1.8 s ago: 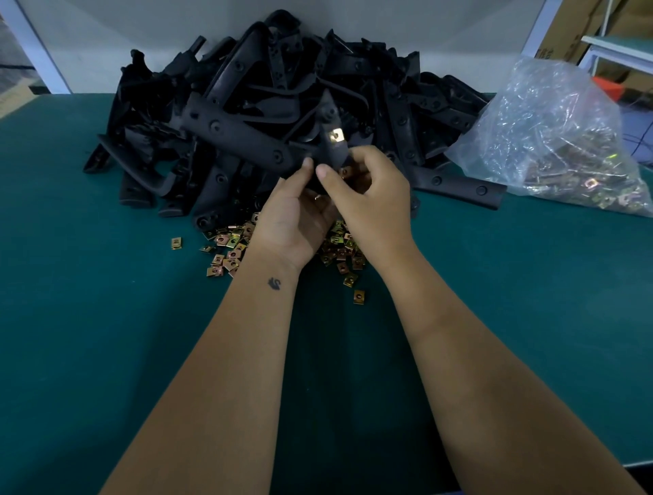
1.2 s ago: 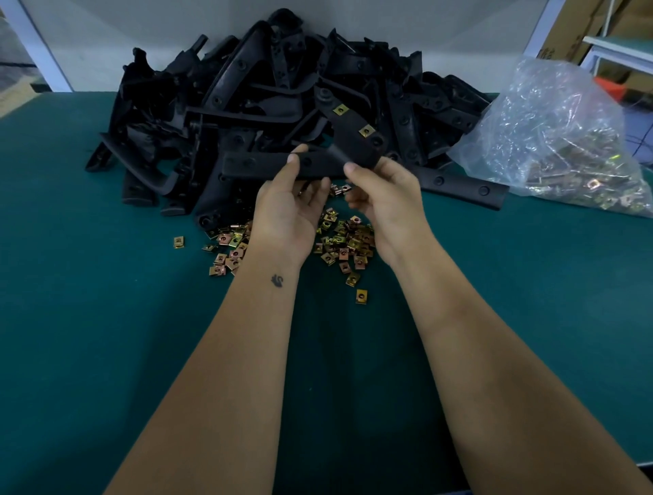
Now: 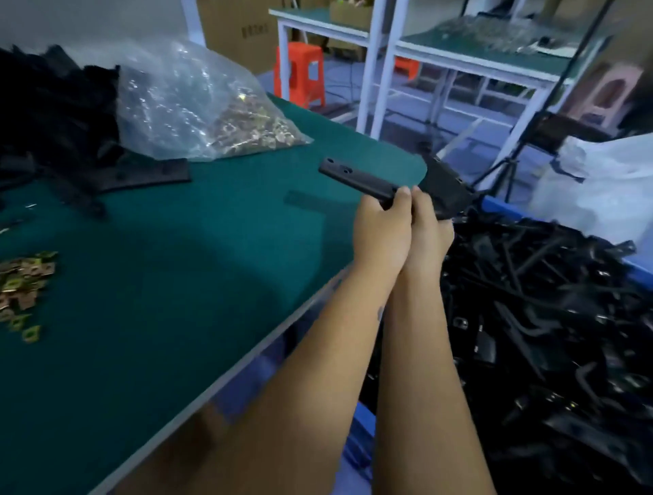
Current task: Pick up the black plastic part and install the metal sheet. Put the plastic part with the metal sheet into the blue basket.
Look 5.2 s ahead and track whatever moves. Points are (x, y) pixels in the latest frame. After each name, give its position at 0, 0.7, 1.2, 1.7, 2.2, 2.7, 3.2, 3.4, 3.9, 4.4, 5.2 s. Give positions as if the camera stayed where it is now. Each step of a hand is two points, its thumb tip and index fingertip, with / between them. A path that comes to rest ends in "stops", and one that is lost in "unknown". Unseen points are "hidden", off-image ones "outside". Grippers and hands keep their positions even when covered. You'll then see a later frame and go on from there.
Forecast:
black plastic bracket: (122, 178) (122, 178) (122, 178) (100, 161) outside outside outside outside outside outside outside
left hand: (402, 189)/(402, 191) (385, 199)/(406, 193) (39, 211)/(56, 199) outside outside outside outside outside outside outside outside
right hand: (405, 195)/(403, 195) (425, 221)/(437, 209) (93, 192)/(79, 177) (67, 192)/(77, 194) outside outside outside outside outside outside outside

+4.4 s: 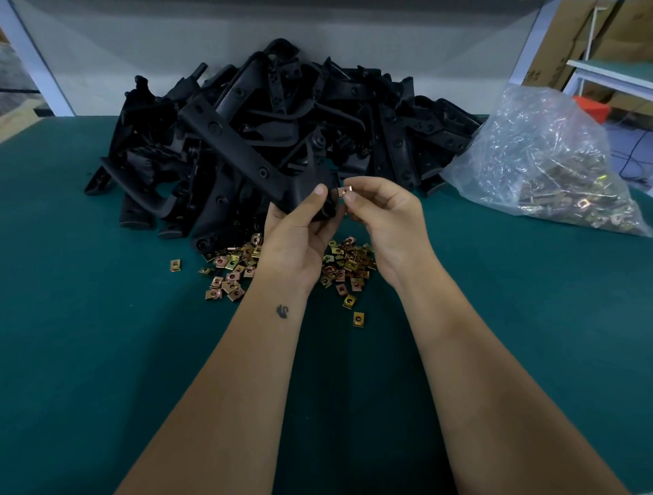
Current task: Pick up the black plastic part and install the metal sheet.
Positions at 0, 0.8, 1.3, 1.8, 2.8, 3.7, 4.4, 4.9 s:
black plastic bracket: (265, 173) (272, 163) (267, 163) (260, 167) (220, 171) (275, 171) (280, 171) (290, 170)
brass metal clip: (345, 191) (342, 198) (338, 192) (332, 189) hidden (351, 181) (348, 177) (354, 179)
left hand: (326, 191)/(313, 178) (336, 206)/(317, 178) (335, 196)/(314, 176) (325, 191)/(310, 179) (282, 178)/(267, 176) (322, 186)/(321, 180) (326, 190)/(327, 183) (336, 198)/(330, 186)
right hand: (344, 199)/(344, 184) (343, 204)/(343, 194) (343, 204)/(341, 192) (330, 199)/(331, 185) (316, 241)/(318, 242) (356, 184)/(353, 177) (352, 188)/(350, 177) (355, 189)/(356, 178)

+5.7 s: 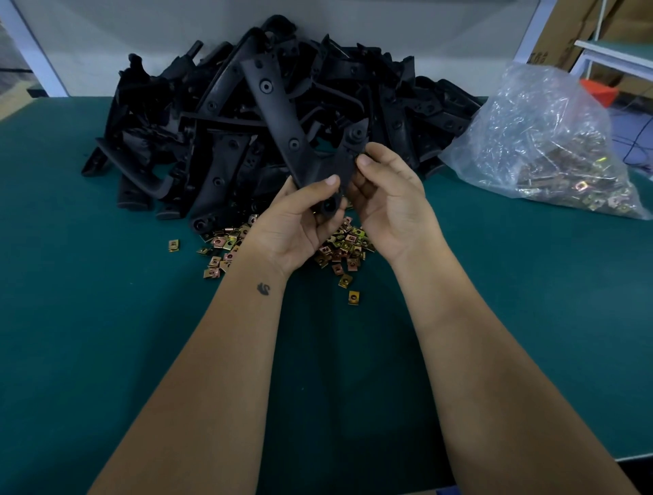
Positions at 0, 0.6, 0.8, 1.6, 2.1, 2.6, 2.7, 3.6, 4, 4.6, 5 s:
black plastic bracket: (298, 149) (294, 150) (292, 150) (300, 152) (290, 151) (295, 152) (297, 149) (171, 150) (190, 149) (232, 146) (257, 149)
brass metal clip: (360, 156) hidden hidden hidden (343, 155) (357, 157) (360, 158) (229, 128) (248, 130) (290, 138) (314, 144)
left hand: (338, 178)/(334, 167) (337, 172)/(328, 169) (338, 170)/(331, 168) (346, 179)/(337, 177) (330, 168)/(339, 174) (338, 178)/(344, 164) (338, 178)/(343, 161) (226, 154)/(225, 155) (242, 155)/(242, 154) (278, 161)/(277, 159) (300, 165)/(300, 160)
right hand: (355, 163)/(363, 148) (347, 171)/(360, 152) (348, 169)/(365, 156) (347, 171)/(373, 164) (361, 142)/(345, 154) (336, 149)/(334, 178) (339, 150)/(342, 185) (284, 230)/(286, 204) (293, 232)/(296, 226) (323, 207)/(315, 198) (341, 178)/(339, 165)

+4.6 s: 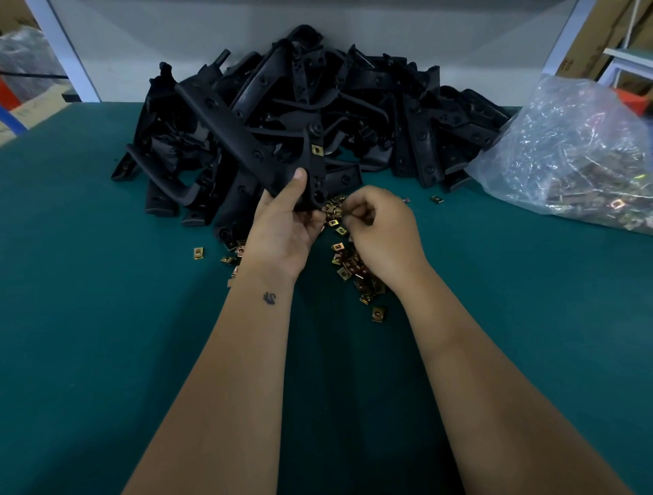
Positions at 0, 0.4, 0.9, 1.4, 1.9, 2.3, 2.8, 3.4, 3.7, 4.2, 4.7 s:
black plastic bracket: (260, 157) (284, 161) (290, 169) (287, 168) (289, 179) (288, 177) (288, 176) (282, 179) stops
brass metal clip: (317, 150) (341, 157) (347, 156) (344, 155) (347, 152) (344, 149) (345, 149) (337, 150) stops
brass metal clip: hidden (361, 187) (370, 174) (358, 190) (366, 187) (364, 182) (364, 183) (357, 181) (356, 182) (351, 183) (348, 182)
left hand: (305, 173)/(303, 170) (326, 177)/(327, 172) (337, 181)/(337, 182) (333, 181)/(338, 177) (343, 182)/(349, 177) (339, 182)/(352, 178) (341, 184)/(351, 180) (334, 184)/(342, 180) (334, 183)/(345, 178) (332, 183)/(346, 179) (330, 181)/(349, 182)
right hand: (347, 219)/(339, 210) (367, 191)/(366, 178) (373, 184)/(369, 172) (359, 193)/(359, 183) (365, 185)/(368, 182) (364, 182)/(363, 177) (364, 181)/(364, 176) (338, 191)/(353, 184) (339, 193)/(354, 184) (340, 189)/(350, 182) (339, 188)/(350, 194)

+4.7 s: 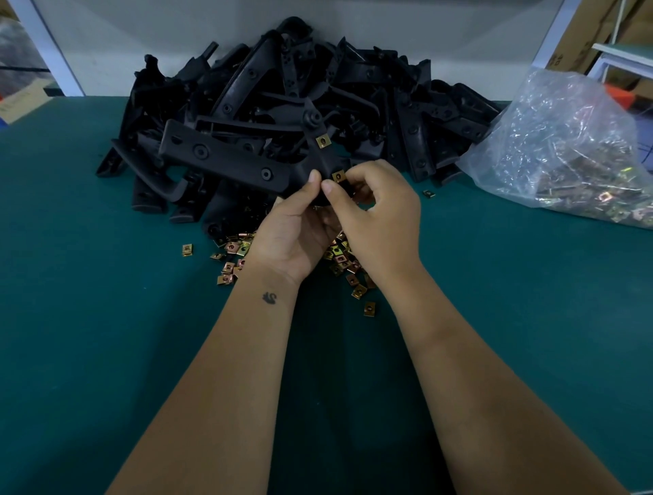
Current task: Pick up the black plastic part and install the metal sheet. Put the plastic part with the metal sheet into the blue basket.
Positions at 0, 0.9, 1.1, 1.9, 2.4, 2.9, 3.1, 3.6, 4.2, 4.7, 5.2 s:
black plastic bracket: (267, 173) (311, 175) (313, 175) (563, 220) outside hidden hidden hidden hidden hidden hidden
black plastic bracket: hidden hidden hidden (327, 184) (327, 184) (327, 184) (327, 184) (314, 171) (292, 165) (248, 130) (217, 150)
brass metal clip: (323, 141) (340, 127) (331, 119) (606, 173) hidden hidden hidden hidden hidden hidden hidden
brass metal clip: (339, 176) (366, 154) (360, 141) (645, 197) hidden hidden hidden hidden hidden hidden hidden
left hand: (320, 174)/(339, 176) (296, 170)/(306, 164) (296, 170)/(307, 162) (536, 212)/(547, 235) outside outside (632, 273)/outside (308, 198)/(317, 185) (297, 202)/(302, 172) (279, 165)/(255, 142) (282, 174)/(261, 156)
right hand: (329, 182)/(341, 188) (357, 161)/(367, 159) (340, 179)/(340, 179) (550, 220)/(550, 232) outside outside outside (340, 182)/(330, 178) (371, 182)/(360, 176) (352, 181)/(341, 176) (332, 211)/(329, 208)

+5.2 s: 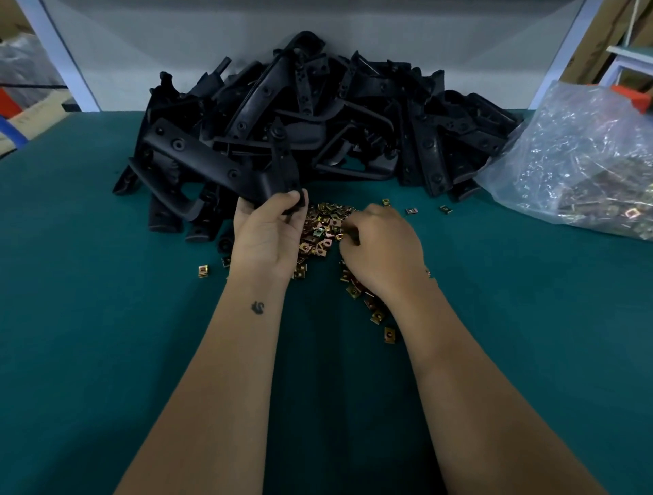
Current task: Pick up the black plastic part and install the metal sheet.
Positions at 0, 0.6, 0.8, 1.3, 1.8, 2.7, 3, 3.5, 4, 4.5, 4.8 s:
black plastic bracket: (235, 173) (276, 175) (273, 180) (294, 182) (309, 184) (311, 183) (321, 185) (309, 185) (252, 171) (254, 176) (261, 176)
brass metal clip: hidden hidden hidden (366, 181) (373, 179) (378, 186) (373, 186) (365, 185) (307, 156) (309, 159) (315, 161)
left hand: (299, 195)/(277, 177) (334, 201)/(313, 179) (330, 197)/(311, 188) (341, 198)/(333, 187) (349, 202)/(342, 193) (353, 206)/(341, 184) (363, 208)/(351, 184) (356, 209)/(346, 184) (304, 185)/(294, 174) (303, 186)/(292, 179) (310, 189)/(300, 185)
right hand: (348, 230)/(345, 226) (349, 236)/(342, 234) (360, 211)/(357, 196) (363, 198)/(364, 177) (378, 184)/(375, 181) (361, 191)/(360, 190) (363, 190)/(367, 195) (351, 187)/(352, 185) (355, 199)/(347, 187) (322, 248)/(321, 243) (348, 209)/(342, 194)

